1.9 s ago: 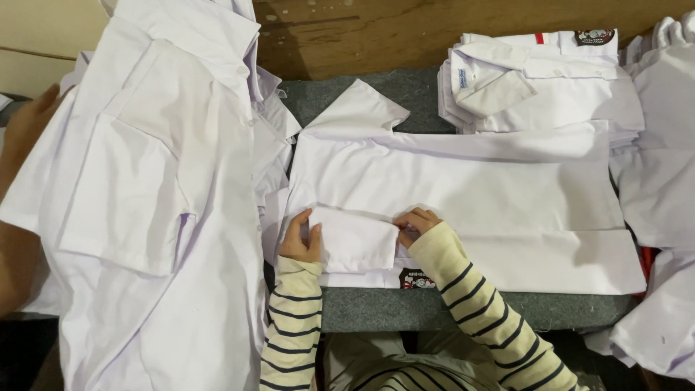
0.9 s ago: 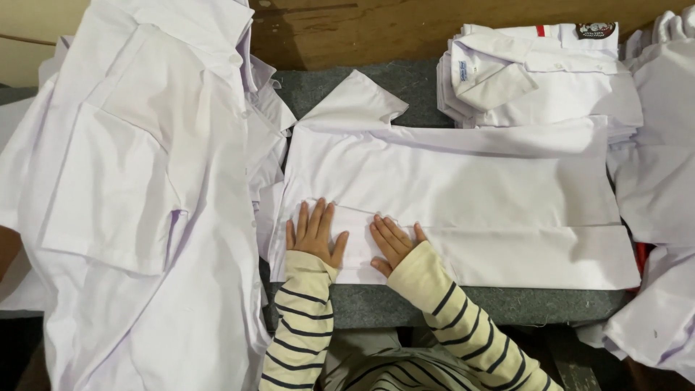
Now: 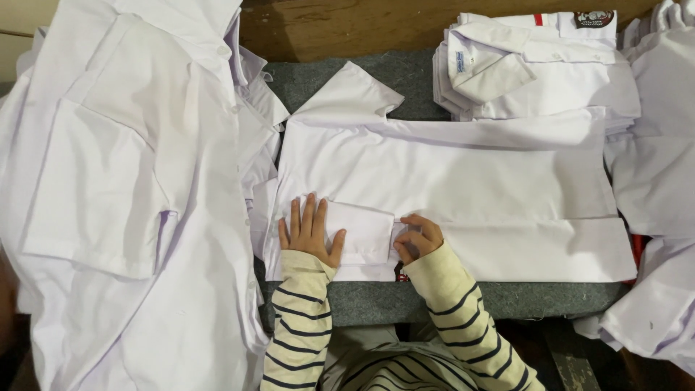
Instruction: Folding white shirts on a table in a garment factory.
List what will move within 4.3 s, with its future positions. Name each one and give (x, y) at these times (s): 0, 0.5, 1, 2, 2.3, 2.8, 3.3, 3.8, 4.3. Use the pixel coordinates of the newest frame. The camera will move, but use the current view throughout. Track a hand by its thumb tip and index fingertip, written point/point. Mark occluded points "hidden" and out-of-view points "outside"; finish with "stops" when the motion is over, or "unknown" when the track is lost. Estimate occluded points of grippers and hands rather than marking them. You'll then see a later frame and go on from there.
left hand: (345, 233)/(323, 202) (341, 233)/(323, 202) (384, 258)/(387, 242) (331, 229)/(323, 203) (309, 215)/(300, 191) (261, 274)/(262, 256) (290, 231)/(289, 222) (287, 173)/(275, 176) (273, 165)/(273, 175)
right hand: (396, 245)/(400, 244) (513, 269)/(518, 267) unknown

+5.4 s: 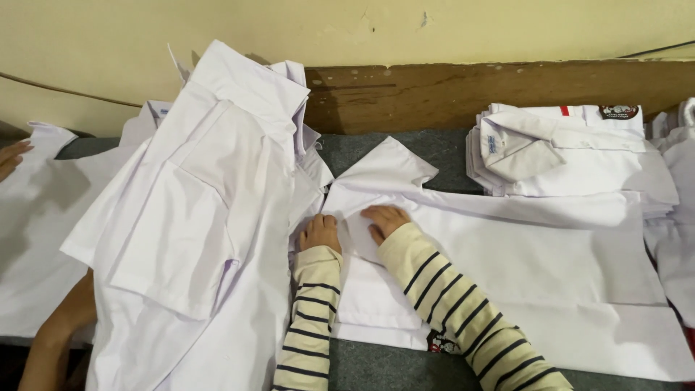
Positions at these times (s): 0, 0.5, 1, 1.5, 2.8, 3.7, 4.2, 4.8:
white short-sleeved shirt with black badge: (476, 265) (477, 268) (462, 260) (470, 261) (478, 290) (485, 283) (489, 285) (493, 282)
left hand: (331, 231)/(332, 229) (322, 242)/(330, 224) (296, 330)/(289, 332) (288, 337)/(286, 335) (308, 326)/(305, 318) (319, 273)/(311, 275) (315, 266)/(308, 270) (313, 274)/(308, 275)
right hand: (373, 229)/(362, 215) (438, 202)/(442, 183) (694, 370)/(694, 360) (685, 363)/outside outside (359, 275)/(347, 271) (341, 276)/(326, 273) (349, 274)/(329, 266)

